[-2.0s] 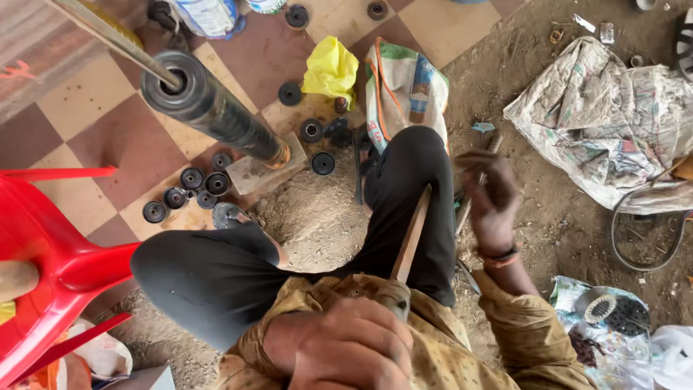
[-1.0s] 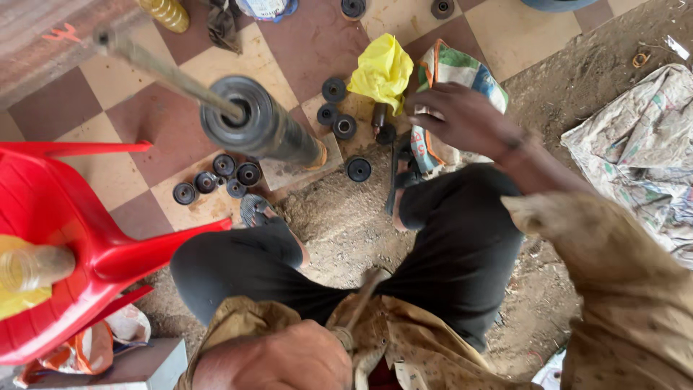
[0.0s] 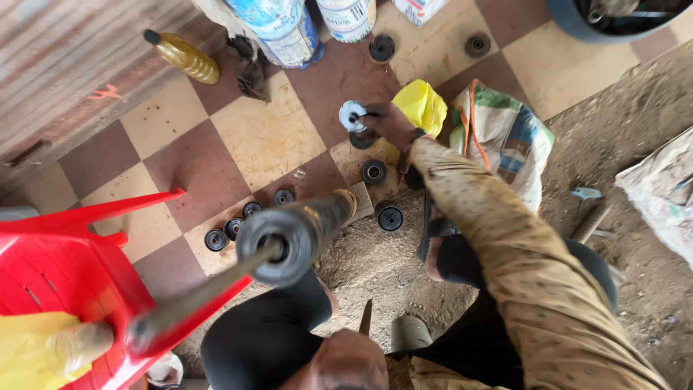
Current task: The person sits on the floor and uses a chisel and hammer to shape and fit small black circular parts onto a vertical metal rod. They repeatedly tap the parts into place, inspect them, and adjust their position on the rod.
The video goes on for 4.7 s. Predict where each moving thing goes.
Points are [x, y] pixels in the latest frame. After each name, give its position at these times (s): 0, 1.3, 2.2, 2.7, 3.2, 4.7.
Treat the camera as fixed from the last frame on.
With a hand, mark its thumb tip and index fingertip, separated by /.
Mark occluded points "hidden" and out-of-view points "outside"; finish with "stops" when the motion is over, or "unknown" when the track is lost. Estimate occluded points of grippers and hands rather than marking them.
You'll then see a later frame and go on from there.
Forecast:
long metal file with handle: [365, 323] outside outside outside outside outside
black impeller disc: [353, 115] outside outside outside outside outside
left hand: [375, 388]/[366, 388] outside outside outside outside outside
right hand: [355, 118]/[352, 114] outside outside outside outside outside

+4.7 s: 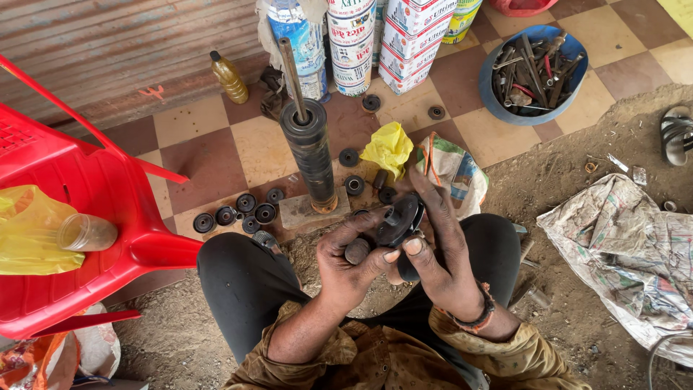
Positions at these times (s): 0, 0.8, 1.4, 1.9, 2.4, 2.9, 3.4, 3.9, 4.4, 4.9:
long metal file with handle: [358, 251] [358, 249] [358, 252] [360, 250] [456, 268] [487, 302] [479, 309] stops
black impeller disc: [400, 221] [401, 243] [403, 249] [413, 244] [514, 275] [499, 300] [496, 290] [487, 298] [492, 307] [498, 291]
left hand: [396, 256]/[385, 218] [386, 249]/[386, 232] [393, 260]/[391, 253] [390, 253]/[389, 233] [344, 328]/[348, 326] [432, 385]/outside outside outside outside outside
right hand: [407, 243]/[420, 178] [394, 270]/[407, 234] [398, 282]/[413, 214] [407, 279]/[431, 216] [498, 303]/[540, 264] [476, 320]/[525, 288] [472, 304]/[514, 284] [484, 315]/[509, 287] [477, 326]/[501, 287] [487, 301]/[501, 271]

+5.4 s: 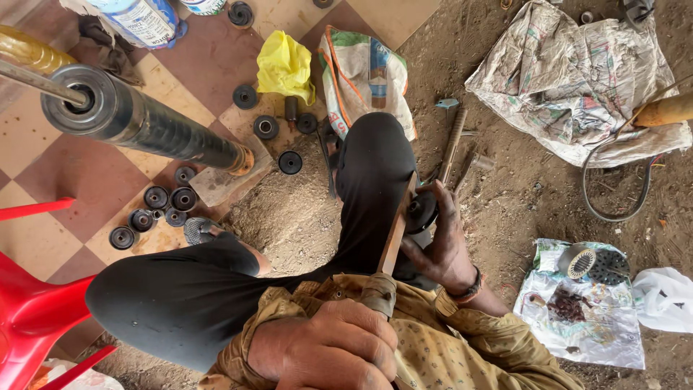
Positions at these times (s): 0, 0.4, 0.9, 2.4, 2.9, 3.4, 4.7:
long metal file with handle: [389, 256] [390, 256] [389, 259] [352, 57] [332, 73] hidden [336, 78]
black impeller disc: [420, 212] [429, 220] [425, 196] [426, 195] [413, 162] [150, 4] [89, 73]
left hand: outside outside outside [418, 89]/[405, 85] [350, 110]/[346, 103] [158, 123]/[77, 110] [153, 101]/[43, 70]
right hand: [406, 234]/[437, 182] [419, 252]/[428, 190] [419, 214]/[420, 176] [429, 209]/[435, 181] [406, 172]/[417, 156] [164, 26]/outside outside

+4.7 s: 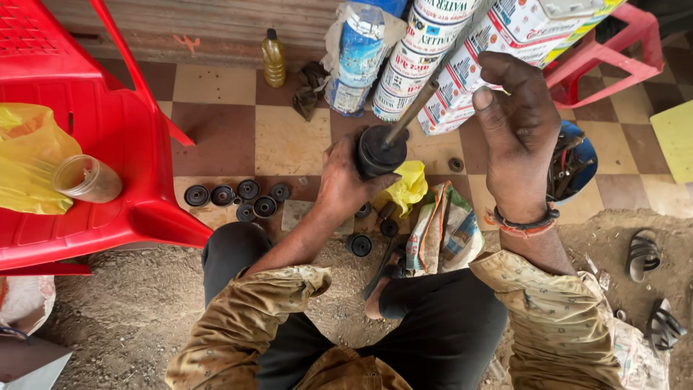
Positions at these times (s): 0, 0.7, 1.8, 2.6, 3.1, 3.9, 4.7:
thin metal blade: hidden hidden hidden hidden [413, 242] [405, 183] [394, 199]
left hand: [394, 181]/[364, 128] [386, 155]/[382, 141] [391, 169]/[383, 154] [384, 167]/[371, 155] [375, 160]/[370, 148] [377, 152]/[372, 141] [376, 153]/[372, 144]
right hand: [480, 98]/[490, 70] [459, 190]/[454, 183] [391, 240]/[395, 244] [391, 234]/[399, 241] [428, 218]/[429, 217] [409, 195]/[391, 196] [400, 186]/[384, 191]

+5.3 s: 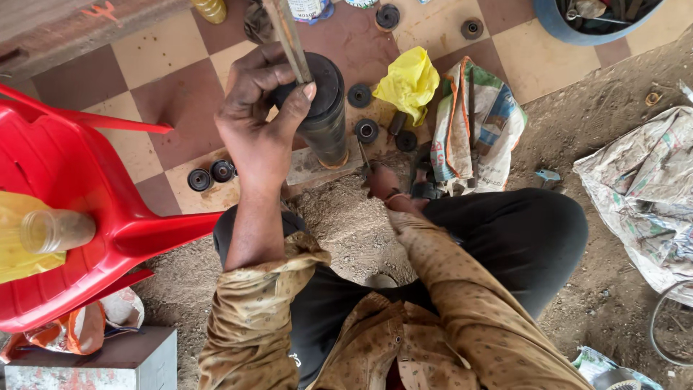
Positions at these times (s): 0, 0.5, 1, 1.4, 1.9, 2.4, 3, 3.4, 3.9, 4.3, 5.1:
black impeller disc: [309, 87] [307, 90] hidden hidden hidden [294, 93] [303, 68] [298, 72] hidden hidden hidden
black cylindrical diffuser housing: [466, 209] [466, 209] [466, 209] [466, 209] [467, 210] [518, 181] outside outside [330, 49] stops
left hand: [309, 91]/[295, 76] [309, 100]/[292, 93] [352, 129]/[343, 112] [431, 143]/[429, 128] [425, 131]/[423, 116] [289, 86]/[277, 68] [337, 101]/[279, 36] [336, 97]/[265, 24] [337, 101]/[252, 22] [338, 101]/[252, 25] [342, 96]/[263, 35]
right hand: [357, 172]/[359, 165] [356, 147]/[362, 137] [552, 111]/[548, 113] [481, 227]/[504, 212] [471, 207]/[495, 186] [559, 185]/[541, 141] [270, 51]/outside [297, 57]/outside [319, 102]/outside [325, 101]/outside [304, 120]/[249, 42]

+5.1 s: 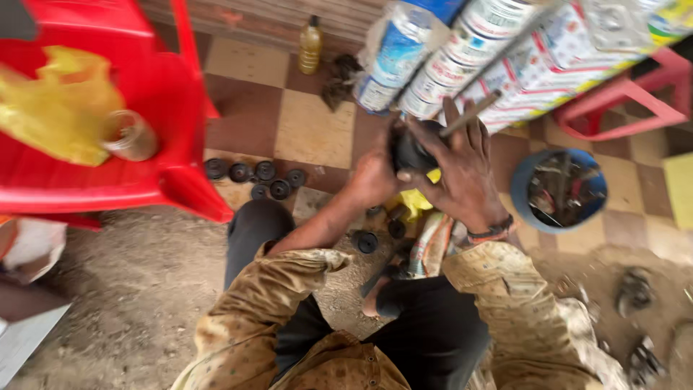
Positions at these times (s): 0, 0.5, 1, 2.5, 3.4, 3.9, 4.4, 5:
black impeller disc: [396, 229] [396, 229] [396, 229] [507, 121] [505, 99] [489, 109] [427, 147] [380, 148]
black cylindrical diffuser housing: [417, 146] [423, 155] [412, 158] [419, 158] [428, 152] [427, 152] [424, 162] [410, 161]
left hand: [416, 179]/[389, 116] [415, 189]/[395, 122] [414, 192]/[390, 127] [416, 192]/[396, 122] [423, 187]/[400, 117] [421, 188]/[401, 118] [433, 183]/[406, 109] [413, 155]/[415, 140]
right hand: [400, 179]/[410, 119] [460, 189]/[470, 156] [448, 185]/[452, 177] [527, 127]/[522, 126] [514, 108]/[516, 85] [500, 111]/[507, 87] [538, 134]/[532, 133] [424, 218]/[416, 218]

